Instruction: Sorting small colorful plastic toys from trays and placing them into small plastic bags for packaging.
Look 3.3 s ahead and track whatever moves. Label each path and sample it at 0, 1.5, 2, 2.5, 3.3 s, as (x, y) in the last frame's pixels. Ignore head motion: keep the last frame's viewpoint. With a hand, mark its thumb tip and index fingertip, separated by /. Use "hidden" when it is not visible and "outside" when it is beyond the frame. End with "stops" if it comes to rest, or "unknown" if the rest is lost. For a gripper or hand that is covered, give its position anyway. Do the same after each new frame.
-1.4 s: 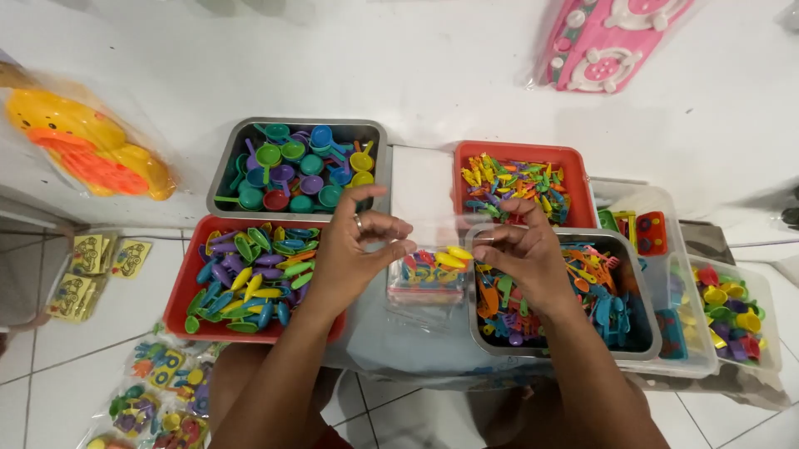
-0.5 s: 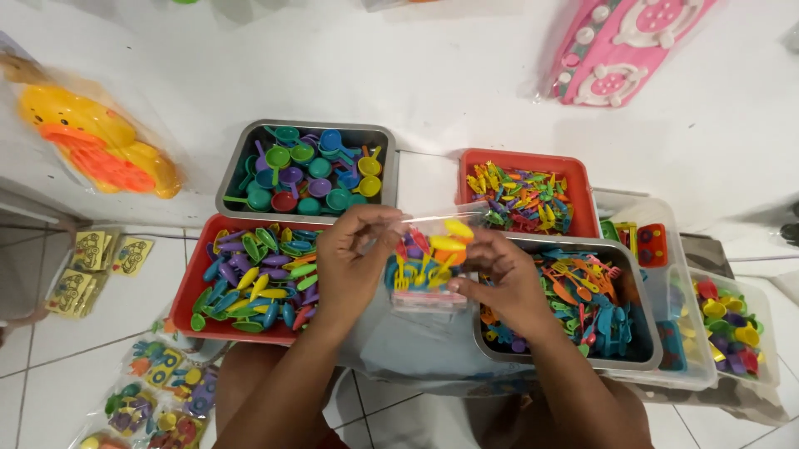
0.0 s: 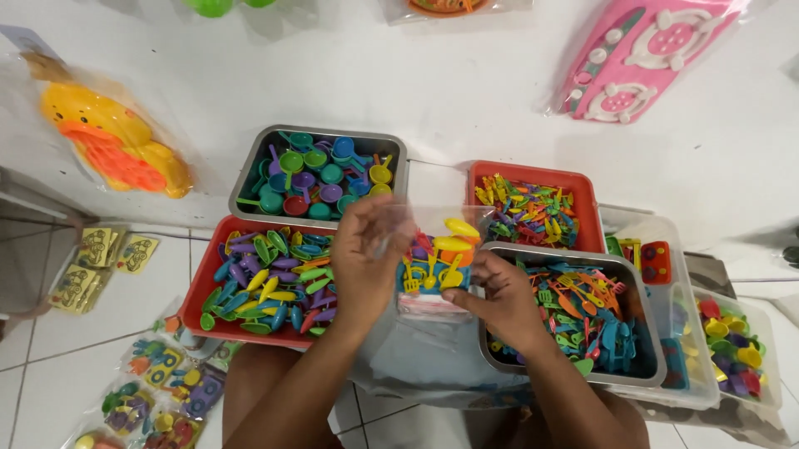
clear bag filled with colorful toys: (437, 256) (469, 260) (449, 249) (462, 264) (466, 268)
left hand: (414, 227)/(391, 196) (348, 233)/(440, 209) (444, 265)/(446, 238) (470, 292)/(484, 267) (481, 300)/(495, 268)
right hand: (444, 299)/(450, 270) (480, 299)/(476, 273) (472, 276)/(486, 258) (439, 323)/(470, 236) (452, 337)/(478, 239)

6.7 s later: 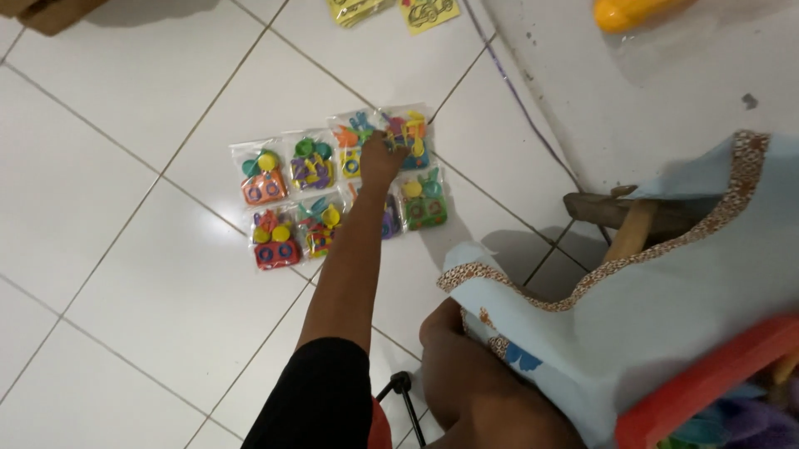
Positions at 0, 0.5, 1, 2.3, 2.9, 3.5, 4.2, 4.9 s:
left hand: (405, 149)/(387, 138) (405, 146)/(379, 122) (372, 184)/(370, 142) outside outside outside outside outside

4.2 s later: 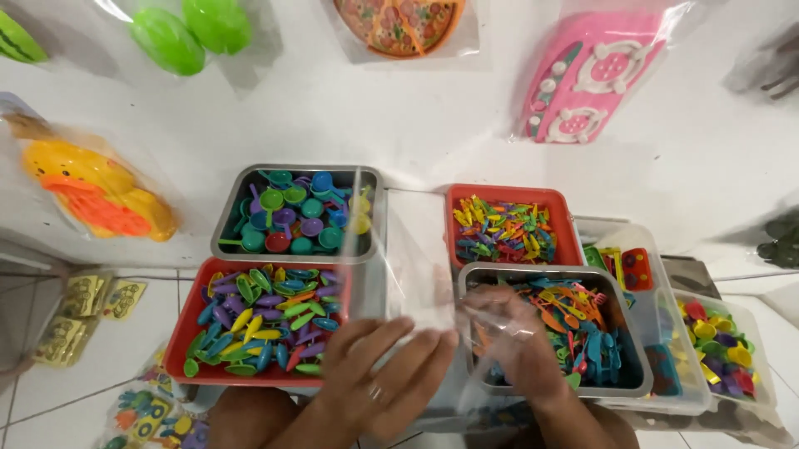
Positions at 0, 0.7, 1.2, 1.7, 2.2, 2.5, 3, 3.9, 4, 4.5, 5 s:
clear plastic bag with adhesive strip: (418, 293) (441, 300) (452, 328) (450, 332) (460, 324) (452, 304) (424, 300) (431, 299) (427, 306) (433, 310) (442, 316)
blue toy stove with orange burners: (660, 370) (660, 370) (660, 370) (660, 370) (660, 370) (660, 370) (663, 342) (670, 271) (657, 259) (498, 242) (505, 259)
left hand: (441, 336)/(455, 339) (472, 327)/(454, 262) (457, 314)/(451, 303) (450, 298)/(454, 294) (463, 311)/(464, 289) (439, 298)/(444, 296) (405, 282)/(408, 281) (420, 284)/(425, 279) (421, 280)/(428, 274) (431, 299)/(435, 286) (444, 312)/(446, 300)
right hand: (505, 316)/(475, 303) (490, 307)/(487, 290) (501, 322)/(501, 253) (483, 319)/(490, 255) (481, 307)/(486, 298) (504, 306)/(507, 287) (658, 336)/(674, 358) (660, 296)/(701, 248) (647, 281)/(697, 241) (497, 271)/(541, 240) (498, 276)/(549, 233)

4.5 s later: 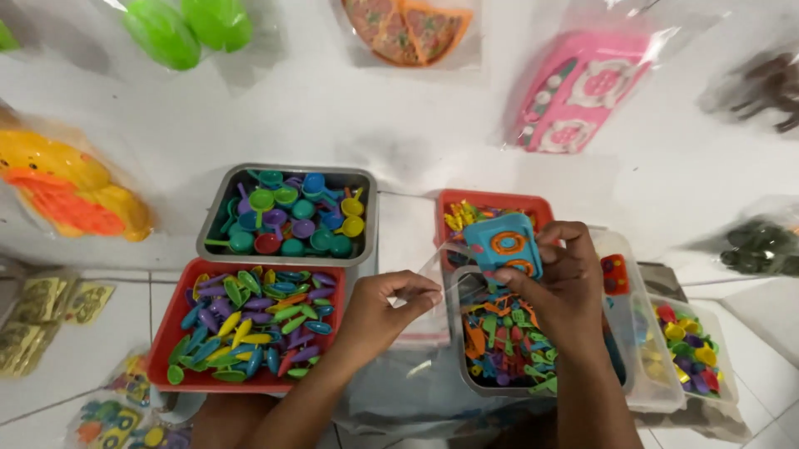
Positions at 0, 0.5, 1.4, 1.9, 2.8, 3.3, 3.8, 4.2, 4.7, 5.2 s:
clear plastic bag with adhesive strip: (437, 312) (446, 319) (439, 314) (418, 328) (415, 327) (417, 328) (414, 330) (411, 334) (421, 328) (426, 325)
blue toy stove with orange burners: (503, 247) (509, 263) (500, 270) (486, 275) (480, 275) (477, 280) (466, 284) (455, 284) stops
left hand: (434, 302)/(438, 289) (446, 315)/(448, 302) (446, 303)/(449, 310) (444, 302)/(449, 280) (438, 291)/(448, 283) (441, 295)/(449, 298) (444, 301)/(448, 291) (439, 297)/(441, 288) (434, 293)/(437, 288) (433, 292)/(444, 289)
right hand: (500, 274)/(543, 245) (501, 279)/(549, 239) (510, 282)/(525, 247) (497, 281)/(507, 245) (493, 279)/(500, 243) (495, 278)/(494, 247) (479, 287)/(479, 261) (469, 281)/(473, 265) (468, 295)/(465, 263) (478, 284)/(464, 265)

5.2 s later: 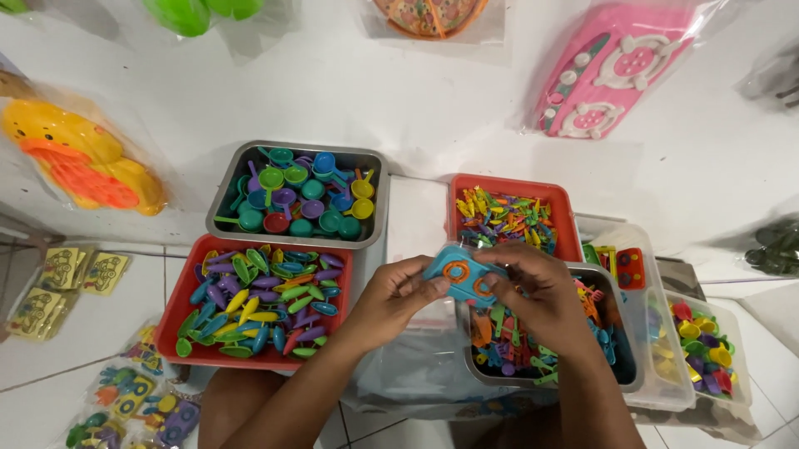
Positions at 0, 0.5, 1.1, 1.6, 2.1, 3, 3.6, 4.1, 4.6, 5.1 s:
clear plastic bag with adhesive strip: (434, 318) (437, 315) (442, 299) (446, 280) (440, 277) (466, 237) (479, 242) (493, 232) (469, 249) (485, 220)
blue toy stove with orange burners: (466, 277) (455, 279) (446, 277) (448, 278) (445, 287) (450, 270) (438, 276) (443, 270) (438, 270) (463, 270)
left hand: (442, 284)/(454, 281) (444, 279)/(452, 271) (436, 273)/(443, 254) (433, 266)/(438, 256) (436, 272)/(441, 239) (444, 279)/(446, 255) (443, 278)/(447, 267) (440, 280)/(442, 260) (434, 273)/(432, 263) (442, 301)/(443, 269)
right hand: (491, 278)/(476, 257) (482, 275)/(461, 263) (480, 275)/(473, 267) (478, 279)/(477, 267) (457, 288)/(451, 278) (480, 271)/(479, 252) (465, 282)/(462, 267) (467, 279)/(469, 261) (472, 274)/(475, 266) (494, 251)/(490, 250)

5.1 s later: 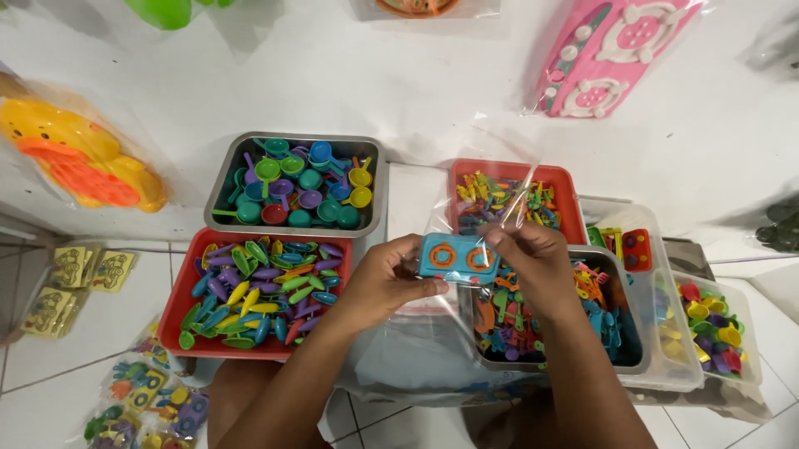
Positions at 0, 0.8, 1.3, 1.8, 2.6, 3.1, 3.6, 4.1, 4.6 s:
clear plastic bag with adhesive strip: (481, 206) (458, 186) (464, 183) (468, 195) (483, 195) (497, 183) (491, 190) (458, 170) (478, 185)
blue toy stove with orange burners: (459, 258) (440, 239) (442, 242) (439, 249) (452, 253) (460, 236) (454, 245) (438, 235) (449, 252)
left hand: (439, 290)/(439, 257) (420, 248)/(418, 242) (420, 248)/(422, 236) (424, 251)/(426, 235) (433, 265)/(428, 224) (433, 263)/(428, 237) (438, 278)/(435, 247) (420, 253)/(414, 240) (428, 271)/(424, 255)
right hand: (490, 237)/(487, 237) (466, 272)/(472, 248) (466, 275)/(466, 241) (472, 264)/(478, 241) (483, 252)/(488, 240) (487, 252)/(497, 225) (479, 269)/(503, 246) (462, 283)/(460, 258) (489, 244)/(485, 230)

